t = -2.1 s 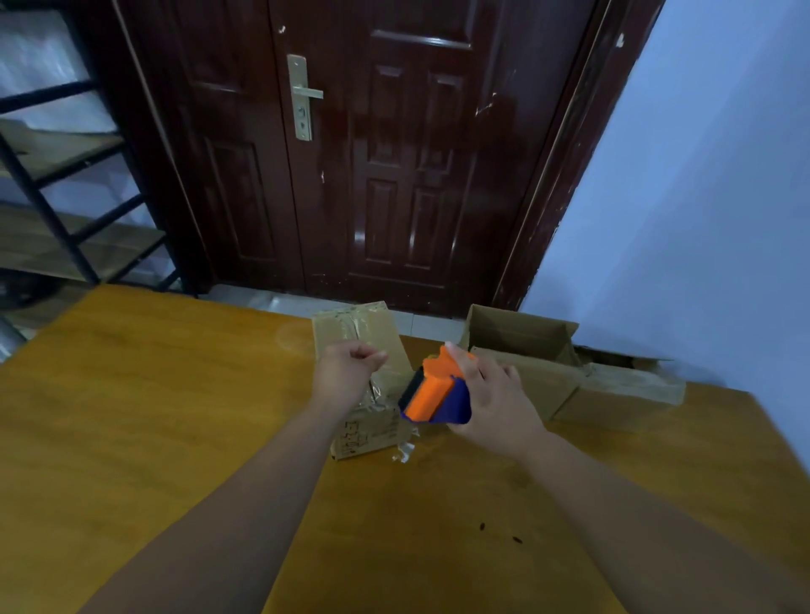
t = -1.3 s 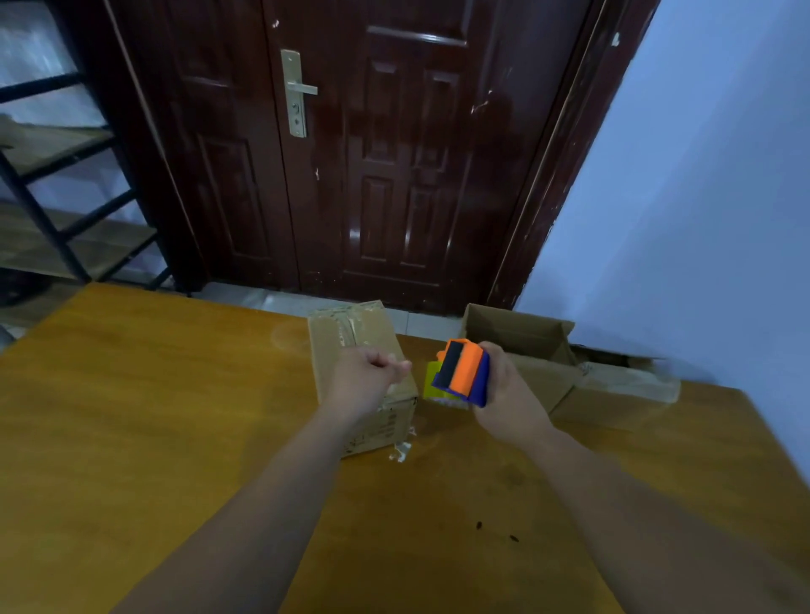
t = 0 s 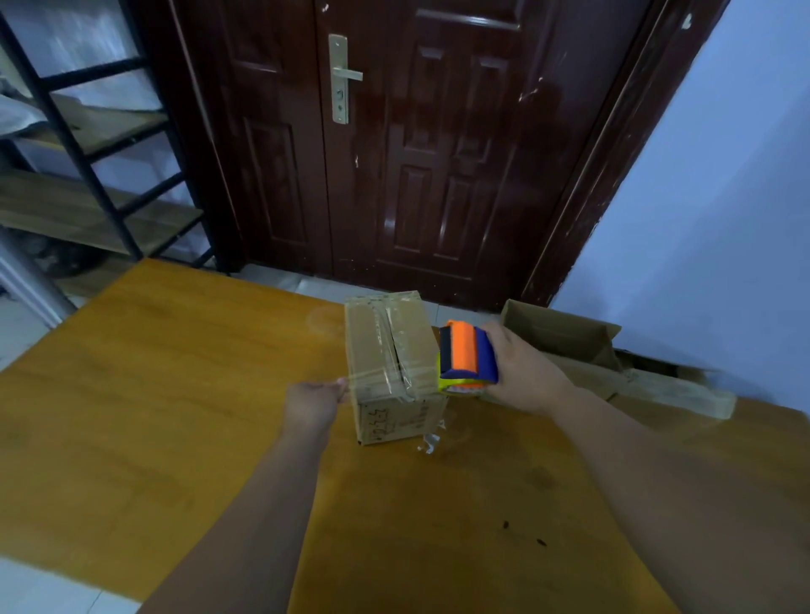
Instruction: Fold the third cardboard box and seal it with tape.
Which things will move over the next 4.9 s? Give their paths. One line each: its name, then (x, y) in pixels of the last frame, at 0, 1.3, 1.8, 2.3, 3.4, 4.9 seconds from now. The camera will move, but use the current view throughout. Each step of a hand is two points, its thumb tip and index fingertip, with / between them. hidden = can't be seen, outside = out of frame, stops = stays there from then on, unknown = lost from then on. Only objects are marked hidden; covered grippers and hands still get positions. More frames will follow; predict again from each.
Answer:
orange and blue tape dispenser: (464, 357) (496, 372) (486, 378) (477, 390) (451, 401) (501, 401)
left hand: (341, 379)/(345, 391) (340, 388)/(340, 403) (340, 396)/(342, 407) (346, 397)/(351, 406) (416, 405)/(359, 354) (388, 418)/(422, 371)
right hand: (467, 382)/(469, 329) (502, 390)/(506, 341) (494, 393)/(500, 344) (488, 406)/(492, 361) (459, 420)/(458, 376) (510, 424)/(516, 380)

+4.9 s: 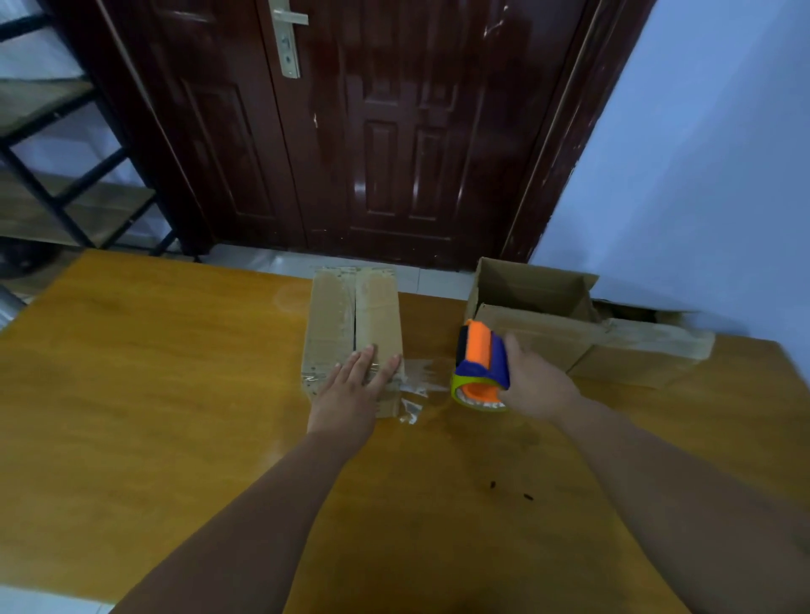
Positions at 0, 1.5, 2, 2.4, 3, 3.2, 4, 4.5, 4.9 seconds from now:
orange and blue tape dispenser: (480, 366) (471, 396) (475, 392) (470, 384) (453, 392) (490, 431) (490, 422) (477, 436) (474, 434)
left hand: (363, 395)/(394, 344) (396, 428)/(422, 368) (395, 420)/(419, 364) (400, 416)/(410, 363) (389, 401)/(410, 359) (384, 413)/(412, 365) (379, 400)/(399, 363) (366, 392)/(385, 336) (369, 383)/(376, 345)
right hand: (489, 388)/(493, 343) (423, 389)/(438, 355) (433, 394)/(446, 394) (414, 379)/(444, 381) (427, 380)/(433, 386) (462, 398)/(469, 403) (447, 423)/(445, 385) (436, 443)/(440, 395) (431, 446)/(452, 407)

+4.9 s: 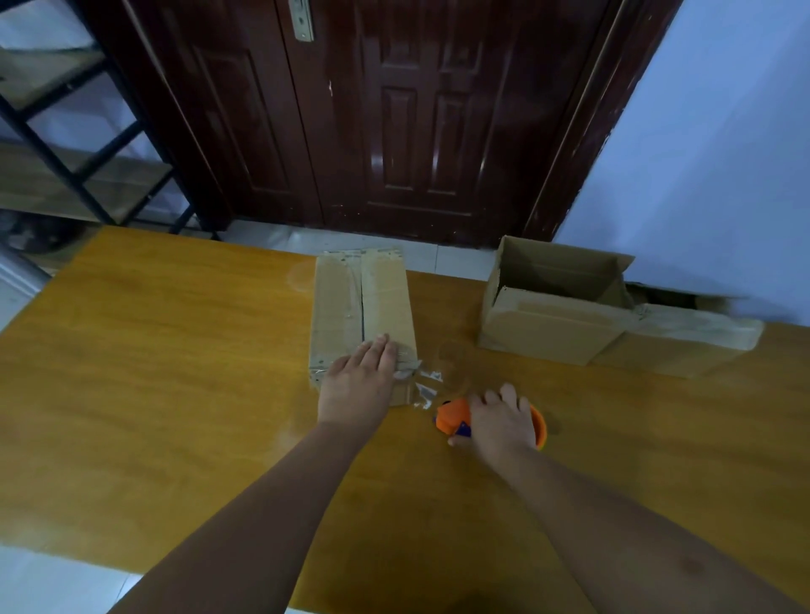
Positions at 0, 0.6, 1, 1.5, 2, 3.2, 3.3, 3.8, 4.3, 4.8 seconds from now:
orange and blue tape dispenser: (491, 422) (491, 420) (491, 421) (490, 420) (490, 425) (495, 430) (495, 430) (491, 435) (496, 430) (514, 401)
left hand: (382, 368)/(389, 329) (385, 413)/(406, 365) (387, 461)/(403, 416) (363, 435)/(361, 399) (363, 438)/(358, 405) (463, 414)/(470, 414) (467, 423)/(472, 420) (452, 415)/(460, 416) (456, 395)/(453, 374) (465, 346)/(463, 354)
right hand: (446, 433)/(468, 393) (452, 429)/(466, 381) (452, 430)/(466, 369) (434, 406)/(459, 371) (435, 425)/(460, 366) (489, 459)/(464, 408) (488, 465)/(466, 406) (489, 462)/(497, 429) (494, 463)/(518, 461) (506, 433)/(539, 430)

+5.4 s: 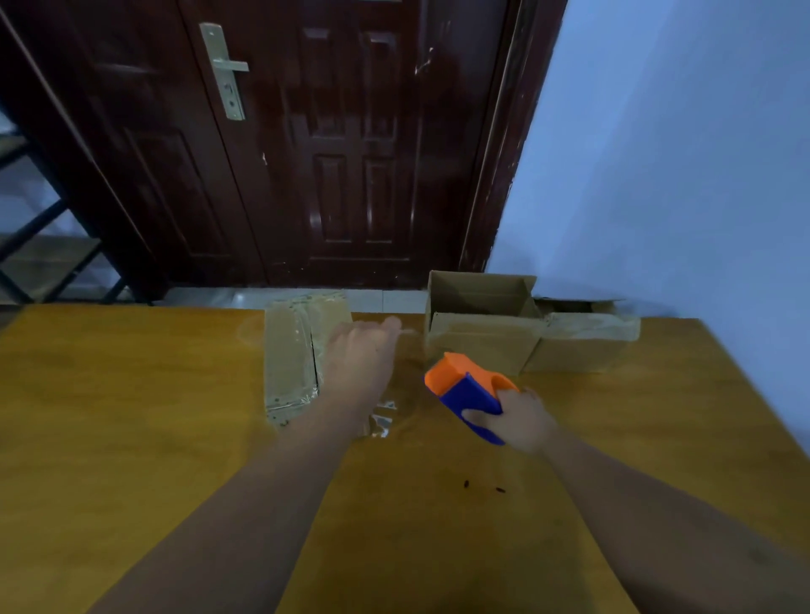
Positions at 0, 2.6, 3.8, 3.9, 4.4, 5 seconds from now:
cardboard box with yellow sticker: (308, 361) (308, 361) (308, 361) (308, 361) (313, 365) (324, 368)
orange and blue tape dispenser: (471, 394) (479, 438) stops
left hand: (393, 325)/(386, 330) (414, 427)/(412, 430) (450, 442)/(460, 428) (463, 446)/(465, 422) (332, 375)/(339, 368) (263, 415)/(284, 386)
right hand: (461, 407)/(485, 417) (458, 445)/(478, 423) (497, 466)/(483, 420) (488, 440)/(476, 397) (377, 375)/(366, 370) (380, 397)/(351, 367)

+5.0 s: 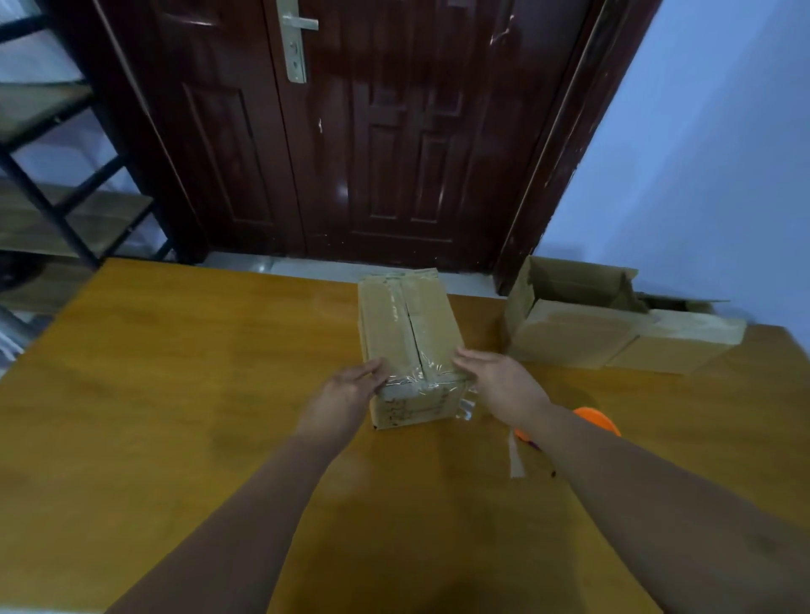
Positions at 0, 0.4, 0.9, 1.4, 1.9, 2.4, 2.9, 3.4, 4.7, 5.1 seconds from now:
cardboard box with yellow sticker: (410, 347) (412, 349) (411, 351) (411, 350) (411, 348) (412, 346) (410, 346) (410, 348) (389, 297) (377, 275)
left hand: (366, 389)/(386, 362) (369, 399)/(385, 369) (377, 396)/(378, 380) (387, 398)/(381, 384) (398, 388)/(384, 382) (424, 383)/(430, 353) (421, 391)/(427, 354) (401, 394)/(401, 348) (339, 329)/(372, 338) (290, 328)/(372, 325)
right hand: (482, 381)/(451, 348) (479, 380)/(449, 349) (463, 382)/(447, 348) (452, 385)/(444, 352) (452, 382)/(449, 354) (452, 383)/(450, 356) (460, 398)/(458, 368) (457, 395)/(455, 366) (430, 308)/(484, 283) (431, 298)/(463, 251)

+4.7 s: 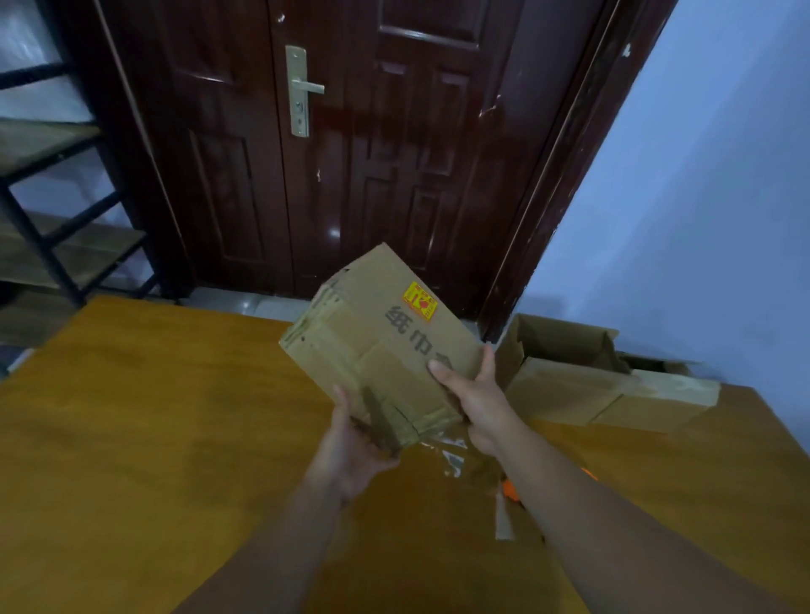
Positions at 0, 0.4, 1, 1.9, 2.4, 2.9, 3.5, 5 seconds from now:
cardboard box with yellow sticker: (383, 348) (374, 327) (395, 451) (407, 418) (405, 430) (411, 441) (408, 442) (442, 359)
left hand: (336, 383)/(365, 390) (286, 380)/(367, 377) (257, 374)/(319, 366) (351, 357)/(354, 376) (342, 361)/(338, 364) (401, 454)/(388, 394) (387, 459)/(373, 460) (388, 328)/(359, 312)
right hand: (429, 366)/(478, 340) (429, 357)/(459, 310) (469, 374)/(447, 396) (476, 412)/(476, 425) (462, 396)/(471, 400) (458, 403)/(467, 396) (425, 443)/(468, 385) (519, 347)/(512, 324)

